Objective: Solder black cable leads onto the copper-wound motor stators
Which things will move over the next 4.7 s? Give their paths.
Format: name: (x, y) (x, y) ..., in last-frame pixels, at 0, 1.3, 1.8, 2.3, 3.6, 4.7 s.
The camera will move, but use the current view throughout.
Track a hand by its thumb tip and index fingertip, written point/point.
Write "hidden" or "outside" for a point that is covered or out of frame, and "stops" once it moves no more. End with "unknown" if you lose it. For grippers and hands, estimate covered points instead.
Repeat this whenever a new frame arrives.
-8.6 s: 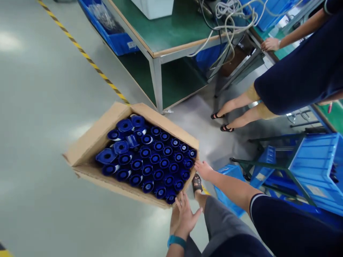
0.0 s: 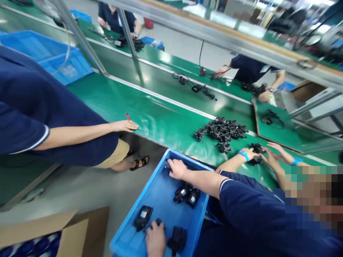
black pump motor: (143, 218) (146, 212) (157, 206) (165, 145) (174, 133) (174, 133)
black pump motor: (157, 224) (185, 131) (186, 128) stops
black pump motor: (177, 241) (177, 241) (177, 241) (177, 241) (179, 233) (168, 197)
black pump motor: (169, 166) (185, 120) stops
black pump motor: (184, 169) (184, 169) (179, 168) (173, 166) (202, 137) (202, 137)
left hand: (160, 235)/(163, 224) (153, 208)/(143, 212) (160, 206)/(153, 204) (166, 148)/(162, 141) (183, 233)/(174, 221) (160, 191)/(166, 191)
right hand: (167, 177)/(164, 165) (182, 140)/(184, 131) unknown

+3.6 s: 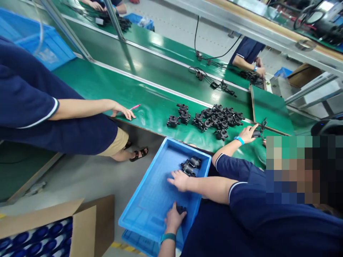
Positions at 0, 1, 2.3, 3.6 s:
black pump motor: (181, 210) (170, 179) (185, 125) (185, 125)
black pump motor: (188, 169) (188, 169) (186, 166) (205, 124)
black pump motor: (192, 179) (192, 179) (190, 182) (153, 118)
left hand: (184, 210)/(175, 201) (161, 175)/(167, 175) (190, 188)/(186, 178) (158, 123)/(143, 118)
right hand: (178, 177)/(173, 169) (186, 134)/(191, 125) (192, 168)/(189, 159) (206, 135)/(203, 133)

